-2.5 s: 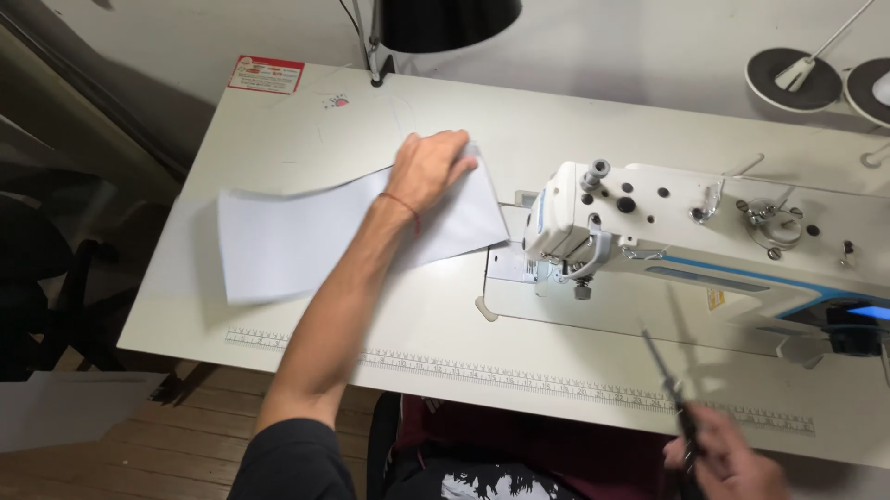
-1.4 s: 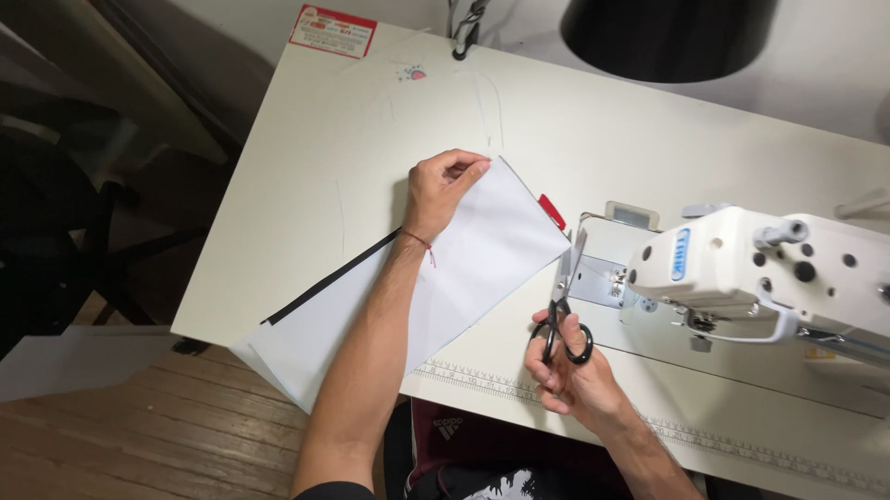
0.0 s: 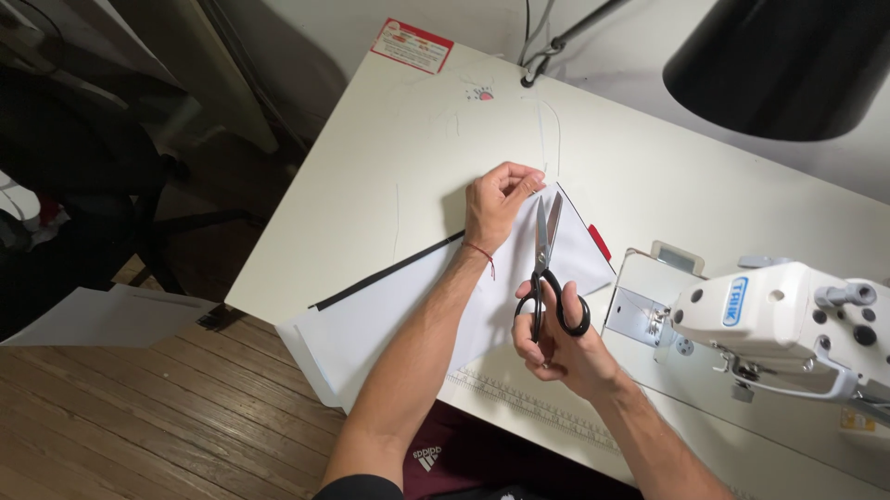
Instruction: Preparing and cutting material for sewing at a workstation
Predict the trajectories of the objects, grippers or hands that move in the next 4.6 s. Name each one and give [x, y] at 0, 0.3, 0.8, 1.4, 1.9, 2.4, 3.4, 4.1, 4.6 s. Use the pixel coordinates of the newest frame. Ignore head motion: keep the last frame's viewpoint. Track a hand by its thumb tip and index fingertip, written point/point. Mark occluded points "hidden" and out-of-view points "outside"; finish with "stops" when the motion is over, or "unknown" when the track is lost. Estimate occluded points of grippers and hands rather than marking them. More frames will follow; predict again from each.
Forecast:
black and white fabric panel: [452, 294] [451, 293] [467, 301] [467, 301] [466, 309] [452, 320] [453, 301] [437, 317] [445, 416]
black-handled scissors: [544, 267] [541, 248] [540, 233] [518, 259] [507, 305] [487, 315] [509, 288] [586, 295] [609, 321]
red fabric strip: [599, 242] [599, 242] [599, 242] [599, 242] [599, 242] [609, 257] [462, 106] stops
left hand: [541, 173]/[540, 176] [541, 175]/[537, 166] [473, 213]/[471, 214] [444, 110]/[444, 76] [567, 214]/[581, 200] [583, 279]/[604, 253] [482, 197]/[474, 182] [420, 256]/[416, 249] [500, 354]/[489, 353]
right hand: [577, 280]/[515, 292] [564, 256]/[515, 270] [540, 246]/[521, 248] [515, 280]/[504, 280] [509, 354]/[489, 325] [480, 381]/[469, 339] [496, 341]/[477, 319] [567, 335]/[571, 314] [523, 371]/[570, 328]

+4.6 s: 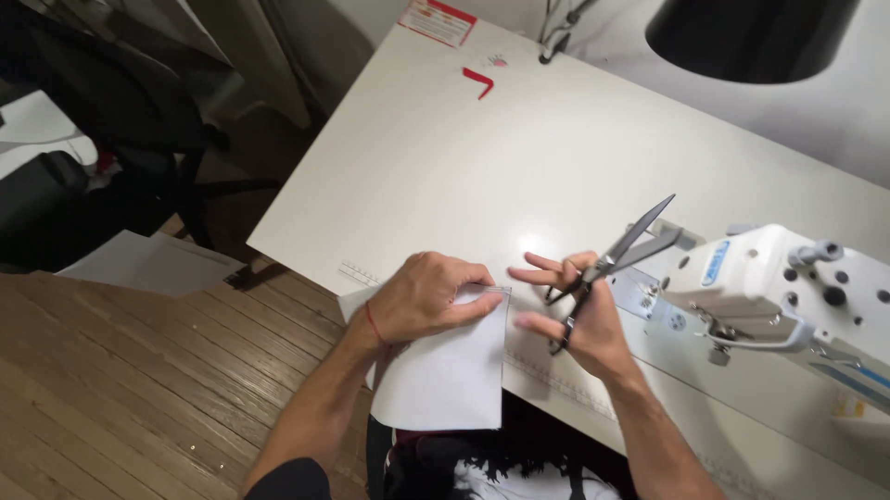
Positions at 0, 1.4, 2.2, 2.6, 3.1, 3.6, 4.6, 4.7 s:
black and white fabric panel: [442, 358] [426, 319] [502, 252] [479, 324] [483, 317] [502, 300] [629, 380] [603, 381]
black-handled scissors: [598, 272] [520, 259] [581, 219] stops
left hand: [494, 299]/[486, 300] [453, 241]/[451, 257] [480, 175]/[489, 177] [520, 247]/[560, 211] [472, 304]/[534, 248] [465, 337]/[496, 307] [588, 275]/[538, 227] [571, 293]/[534, 256]
right hand: [518, 325]/[566, 288] [501, 305]/[508, 280] [514, 314]/[536, 297] [483, 288]/[557, 242] [519, 268]/[560, 223] [501, 309]/[558, 238] unknown

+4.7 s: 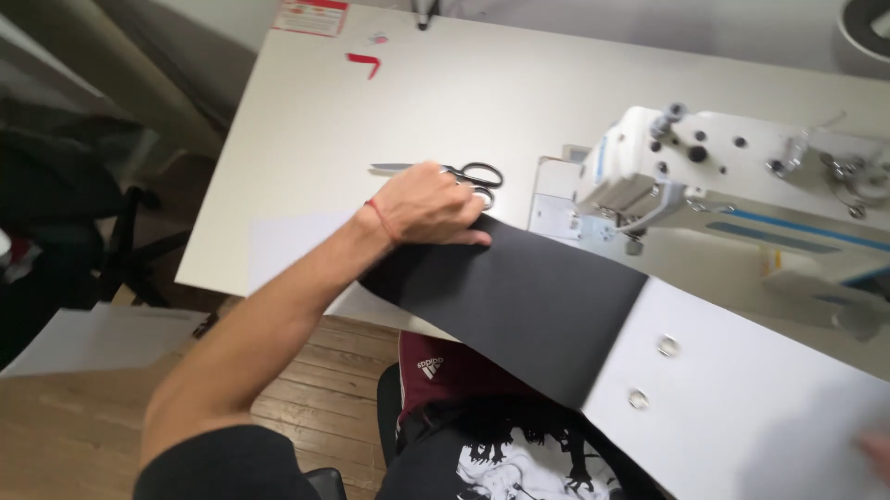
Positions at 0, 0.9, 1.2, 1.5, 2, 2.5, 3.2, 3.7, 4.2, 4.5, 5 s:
black and white fabric panel: [542, 312] [525, 295] [528, 291] [527, 287] [539, 287] [536, 278] [532, 277] [528, 274] [525, 273] [529, 272] [531, 268]
left hand: [490, 238]/[447, 213] [572, 349]/[594, 283] [575, 345]/[595, 281] [567, 330]/[584, 269] [569, 299]/[586, 256] [571, 286]/[571, 227] [570, 265]/[581, 221] [562, 319]/[580, 250] [564, 309]/[576, 246] [566, 307]/[580, 245] [566, 302]/[581, 239]

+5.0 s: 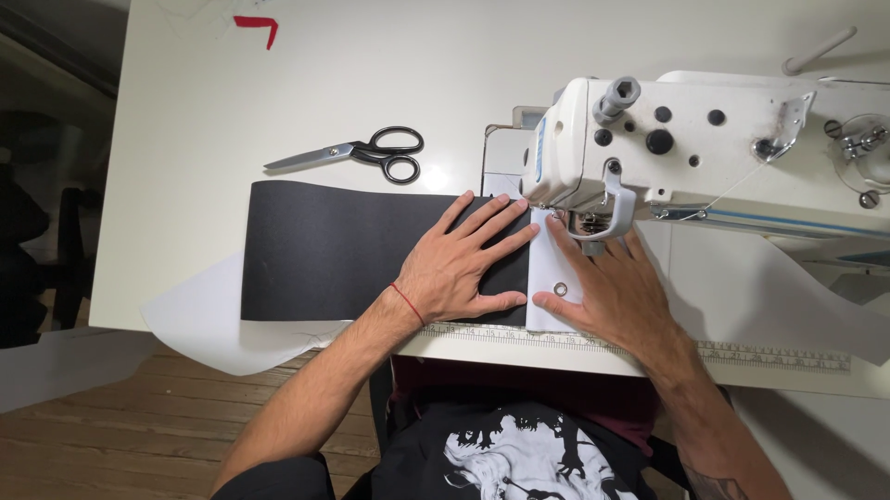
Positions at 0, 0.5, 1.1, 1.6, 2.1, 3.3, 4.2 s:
right hand: [535, 294]/[547, 216] [539, 293]/[547, 217] [536, 291]/[545, 217] [570, 299]/[585, 236] [824, 303]/[865, 280] [801, 315]/[828, 292] [818, 323]/[801, 290]

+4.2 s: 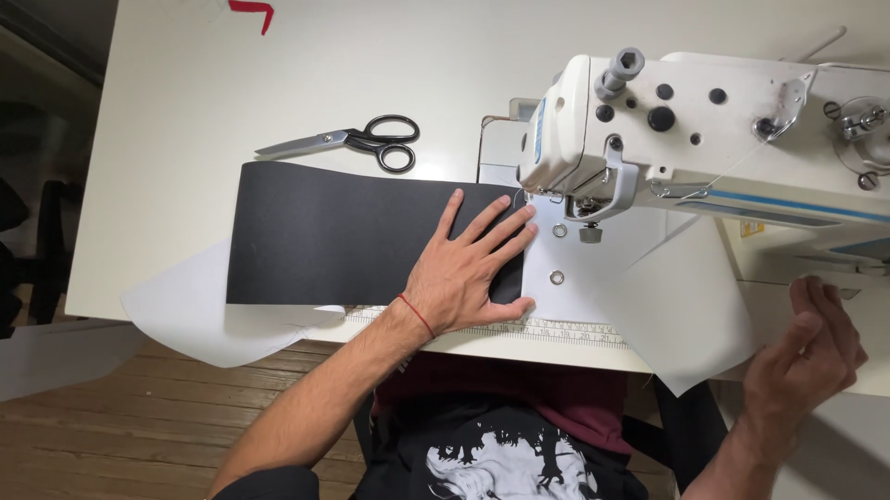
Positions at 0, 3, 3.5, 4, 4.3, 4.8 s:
left hand: [534, 303]/[536, 224] [533, 301]/[540, 227] [530, 300]/[538, 226] [530, 297]/[538, 224] [525, 282]/[532, 218] [523, 290]/[526, 210]

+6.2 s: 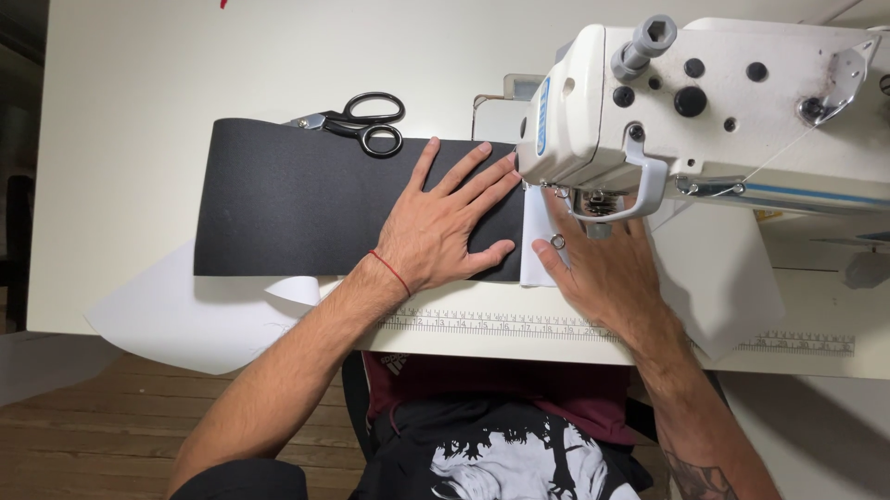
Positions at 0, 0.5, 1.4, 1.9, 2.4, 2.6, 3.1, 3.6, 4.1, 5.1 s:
black and white fabric panel: [466, 212] [469, 201] [466, 185] [465, 172] [466, 161] [466, 157] [468, 143] [463, 140] [460, 133] [459, 118]
left hand: [511, 244]/[522, 171] [519, 247]/[524, 162] [520, 242]/[523, 145] [520, 230]/[525, 131] [517, 225]/[523, 121] [519, 218]/[527, 115] [517, 206]/[532, 125] [518, 204]/[536, 118] [517, 193]/[534, 107] [512, 176]/[533, 93]
right hand: [536, 245]/[545, 190] [542, 229]/[555, 183] [547, 217]/[563, 182] [542, 204]/[567, 160] [563, 194]/[575, 144] [563, 200]/[561, 151] [578, 190]/[572, 153] [585, 226]/[592, 230] [799, 296]/[839, 272] [784, 297]/[850, 271]

